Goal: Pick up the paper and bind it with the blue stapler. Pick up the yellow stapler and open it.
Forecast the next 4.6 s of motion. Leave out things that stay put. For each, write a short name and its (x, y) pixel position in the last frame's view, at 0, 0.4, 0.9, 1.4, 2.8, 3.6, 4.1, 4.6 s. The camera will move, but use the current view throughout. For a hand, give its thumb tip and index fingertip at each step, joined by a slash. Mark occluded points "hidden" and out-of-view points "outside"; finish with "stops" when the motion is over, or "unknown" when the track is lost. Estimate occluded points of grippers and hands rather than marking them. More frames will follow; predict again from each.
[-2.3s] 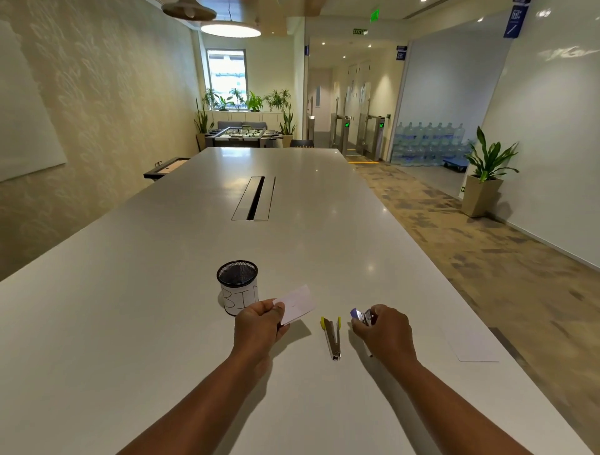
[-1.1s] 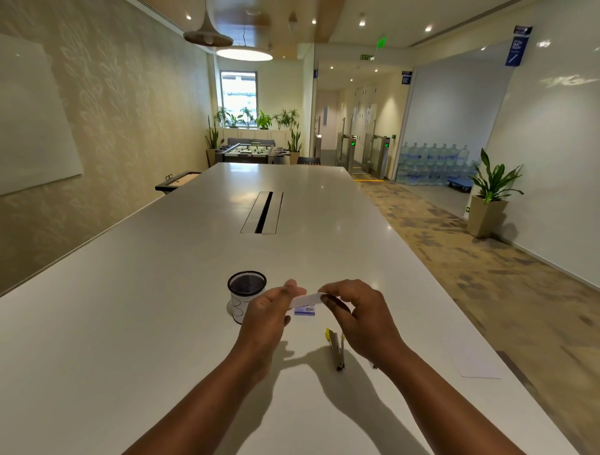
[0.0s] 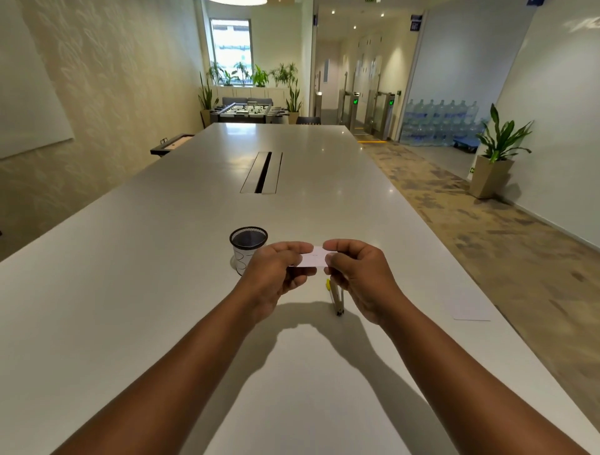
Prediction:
white paper slip: (314, 257) (316, 260) (312, 261) (315, 255) (319, 261) (298, 272) (265, 229) hidden
left hand: (296, 259)/(312, 251) (307, 260)/(310, 258) (302, 262)/(310, 262) (302, 264)/(309, 257) (316, 269)/(309, 262) (284, 294)/(276, 273) (227, 286)/(236, 285) (226, 290)/(237, 288)
right hand: (328, 258)/(323, 249) (327, 260)/(323, 253) (325, 265)/(320, 264) (329, 252)/(324, 249) (325, 266)/(320, 253) (315, 278)/(314, 274) (284, 226)/(272, 223) (278, 244)/(268, 237)

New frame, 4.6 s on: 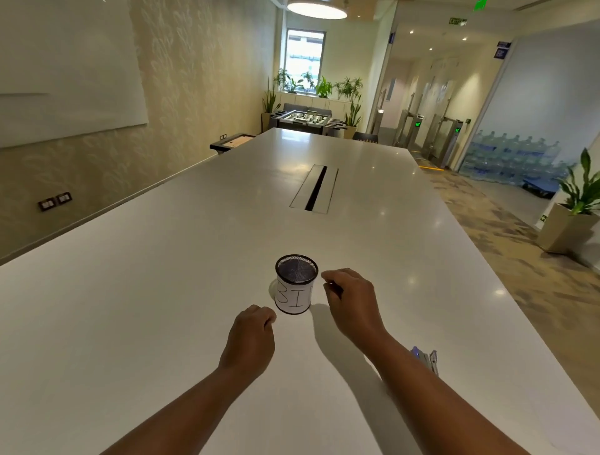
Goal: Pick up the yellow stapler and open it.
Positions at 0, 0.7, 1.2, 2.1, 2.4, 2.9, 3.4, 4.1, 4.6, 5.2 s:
yellow stapler: (392, 372) (392, 372) (388, 362) (373, 373) (374, 374) (377, 376) (369, 377) (369, 377) (363, 394) (363, 397)
left hand: (261, 324)/(273, 324) (324, 344)/(339, 345) (357, 356)/(369, 336) (364, 344)/(357, 367) (364, 345)/(358, 370) (350, 336)/(354, 351) (348, 332)/(353, 330) (345, 339)/(351, 330) (345, 345)/(358, 327) (347, 345)/(361, 326)
right hand: (331, 286)/(321, 276) (401, 355)/(401, 348) (392, 375)/(392, 370) (373, 346)/(365, 369) (379, 348)/(371, 372) (399, 352)/(391, 366) (380, 376)/(387, 377) (376, 396)/(379, 407) (368, 385)/(371, 348) (361, 388)/(363, 344)

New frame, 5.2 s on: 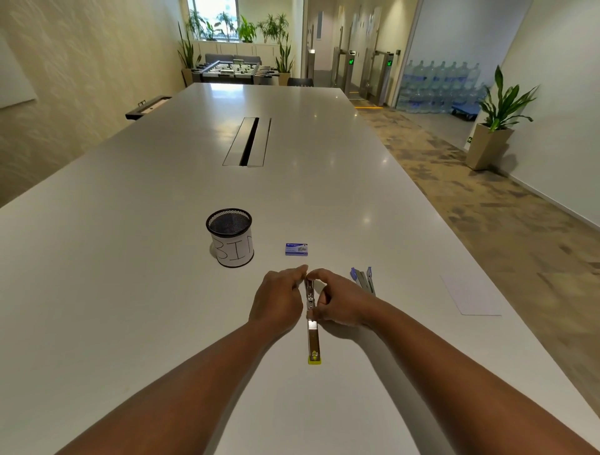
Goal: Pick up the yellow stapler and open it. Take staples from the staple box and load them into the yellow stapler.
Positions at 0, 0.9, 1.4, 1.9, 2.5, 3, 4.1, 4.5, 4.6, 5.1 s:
left hand: (291, 281)/(302, 262) (294, 283)/(314, 279) (293, 265)/(287, 244) (301, 253)/(302, 244) stops
right hand: (307, 314)/(306, 277) (308, 310)/(309, 279) (319, 270)/(319, 254) (305, 254)/(304, 241) (316, 250)/(312, 243) (309, 248)/(315, 257) (319, 249)/(316, 257) (313, 250)/(309, 257) stops

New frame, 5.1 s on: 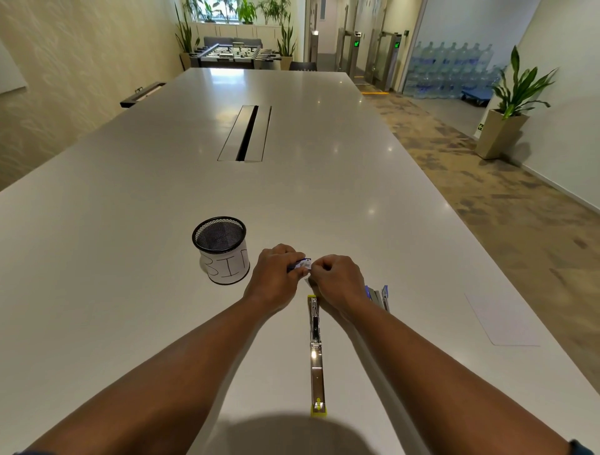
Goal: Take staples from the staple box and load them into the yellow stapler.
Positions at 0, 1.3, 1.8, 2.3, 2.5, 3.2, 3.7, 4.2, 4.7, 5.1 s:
strip of metal staples: hidden (307, 298) (308, 297) (310, 296) (313, 305) (314, 309) (315, 310) (317, 306) hidden hidden
left hand: (307, 266)/(306, 256) (301, 292)/(305, 300) (293, 293)/(286, 307) (305, 301)/(309, 297) (308, 304)/(317, 307) (309, 299)/(317, 307) (312, 302)/(323, 308) (311, 304)/(321, 306) (313, 327)/(318, 300) (315, 322)/(318, 299)
right hand: (315, 266)/(309, 275) (323, 313)/(325, 319) (307, 331)/(326, 337) (309, 330)/(324, 335) (310, 330)/(324, 335) (311, 330)/(324, 335) (310, 329)/(322, 325) (312, 330)/(318, 317) (313, 331)/(320, 329) (318, 332)/(328, 332)

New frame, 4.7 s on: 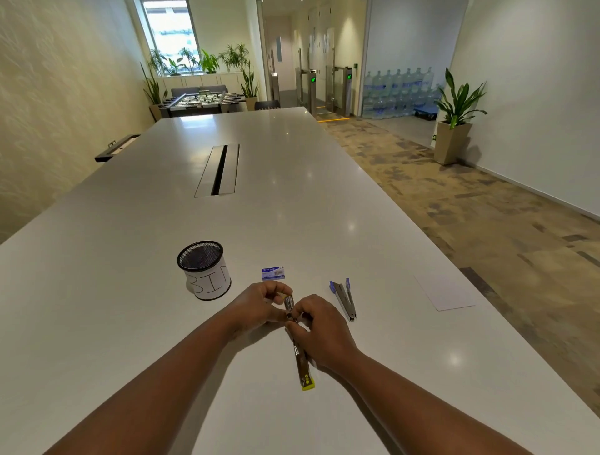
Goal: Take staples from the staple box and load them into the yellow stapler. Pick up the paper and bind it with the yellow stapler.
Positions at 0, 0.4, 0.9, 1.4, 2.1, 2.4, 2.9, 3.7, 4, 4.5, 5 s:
yellow stapler: (297, 342) (300, 344) (301, 343) (303, 341) (301, 335) (302, 336) (289, 321) (282, 312) (279, 313) (286, 332) (288, 336)
left hand: (289, 321)/(291, 298) (291, 317)/(291, 298) (287, 305)/(291, 299) (286, 300)/(292, 299) (289, 302)/(289, 302) (294, 301)/(290, 300) (276, 303)/(270, 289) (281, 318)/(274, 299) (265, 296)/(277, 304) (277, 300)/(277, 322) (275, 299)/(279, 325)
right hand: (288, 322)/(293, 320) (292, 323)/(301, 322) (291, 321)/(301, 321) (293, 318)/(289, 308) (291, 332)/(291, 292) (293, 325)/(293, 291) (287, 326)/(289, 303) (284, 320)/(285, 314) (279, 323)/(283, 293) (275, 336)/(292, 341) (274, 337)/(293, 343)

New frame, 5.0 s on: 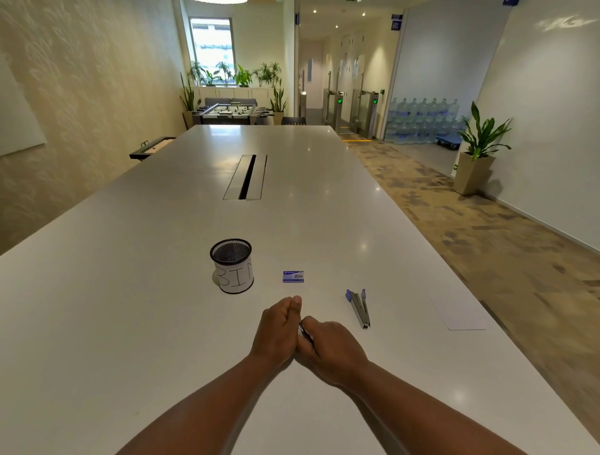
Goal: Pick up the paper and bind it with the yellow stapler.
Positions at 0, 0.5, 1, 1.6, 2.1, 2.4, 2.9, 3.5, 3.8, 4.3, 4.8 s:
white paper slip: (459, 311) (459, 311) (459, 311) (459, 311) (462, 315) (448, 298) (359, 289) (319, 293) (319, 294) (320, 286) (311, 279)
yellow stapler: (306, 333) (303, 327) (385, 320) (497, 330) (500, 329) (491, 322) (398, 285) (351, 285) (354, 285) (354, 284) (339, 293)
left hand: (296, 298)/(297, 322) (291, 300)/(299, 311) (355, 322)/(358, 337) (458, 321)/(439, 292) (455, 317)/(446, 296) (440, 300)/(439, 290) (348, 283)/(353, 280) (306, 297)/(308, 287) (301, 291)/(307, 286) (312, 266)/(303, 278) (301, 261)/(296, 271)
right hand: (293, 332)/(309, 341) (304, 337)/(312, 335) (382, 329)/(383, 320) (481, 338)/(497, 348) (485, 334)/(500, 346) (469, 325)/(477, 321) (370, 292)/(368, 268) (329, 293)/(332, 287) (333, 301)/(332, 294) (340, 296)/(337, 288) (334, 303)/(327, 290)

